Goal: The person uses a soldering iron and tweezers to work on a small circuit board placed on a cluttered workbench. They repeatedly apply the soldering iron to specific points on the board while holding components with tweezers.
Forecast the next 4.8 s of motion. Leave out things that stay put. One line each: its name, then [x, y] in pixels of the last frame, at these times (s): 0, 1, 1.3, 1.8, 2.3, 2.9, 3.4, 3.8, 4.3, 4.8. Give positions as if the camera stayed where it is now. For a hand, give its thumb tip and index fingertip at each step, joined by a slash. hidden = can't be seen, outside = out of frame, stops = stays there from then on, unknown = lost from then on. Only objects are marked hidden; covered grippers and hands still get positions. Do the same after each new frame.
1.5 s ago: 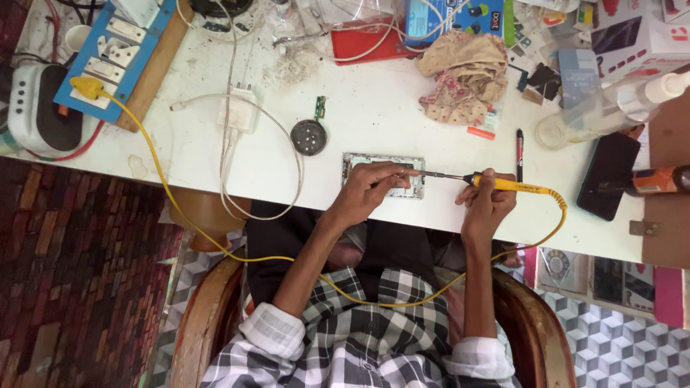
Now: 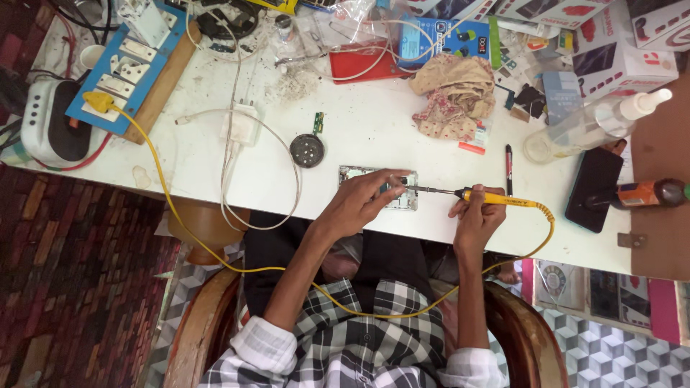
metal tweezers: [395, 183] [382, 178] [384, 181] [385, 178] [390, 181] [390, 181] [395, 181] [390, 182] [392, 174] [367, 151]
left hand: [399, 194]/[406, 172] [378, 176]/[387, 191] [383, 181]/[395, 180] [386, 173]/[393, 180] [391, 183]/[402, 184] [388, 180]/[402, 180] [391, 182]/[401, 180] [388, 185]/[398, 190] [395, 174]/[408, 174] [369, 149]/[385, 144]

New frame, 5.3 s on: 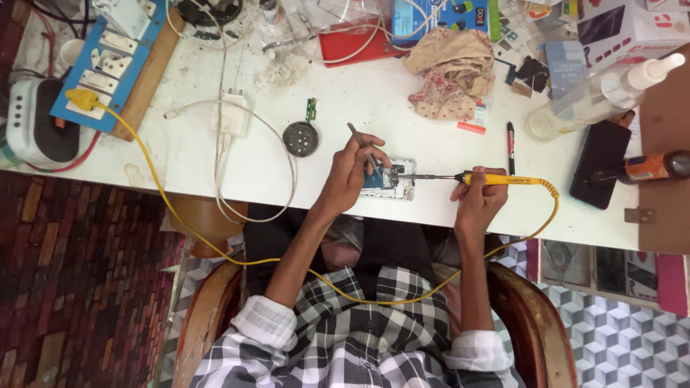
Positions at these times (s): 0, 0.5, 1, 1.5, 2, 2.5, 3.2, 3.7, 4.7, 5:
yellow soldering iron: [471, 178] [472, 180] [472, 181] [473, 180] [473, 180] [472, 180] [473, 183] [476, 184] [484, 186] [482, 188]
metal tweezers: [364, 147] [362, 146] [363, 150] [361, 150] [361, 150] [376, 163] [379, 156] stops
left hand: [368, 144]/[381, 145] [366, 145]/[380, 146] [364, 147]/[378, 149] [362, 149]/[376, 149] [363, 150]/[377, 154] [380, 160]/[389, 164] [379, 156]/[393, 156] [382, 155]/[399, 157] [383, 157]/[399, 159] [380, 151]/[396, 158]
right hand: [480, 167]/[477, 175] [482, 167]/[477, 178] [481, 169]/[478, 180] [483, 168]/[477, 179] [482, 169]/[478, 178] [481, 167]/[476, 177] [483, 171]/[480, 181] [486, 170]/[481, 180] [492, 175]/[484, 184] [493, 177]/[486, 185]

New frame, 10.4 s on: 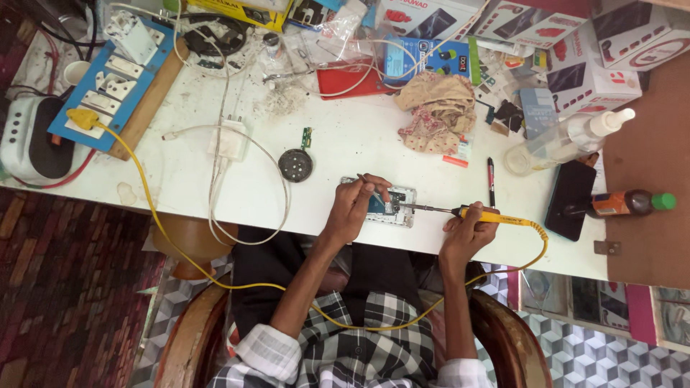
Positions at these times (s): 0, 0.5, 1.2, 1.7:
left hand: [372, 182]/[389, 186] [370, 181]/[386, 185] [370, 181]/[388, 186] [372, 180]/[375, 166]

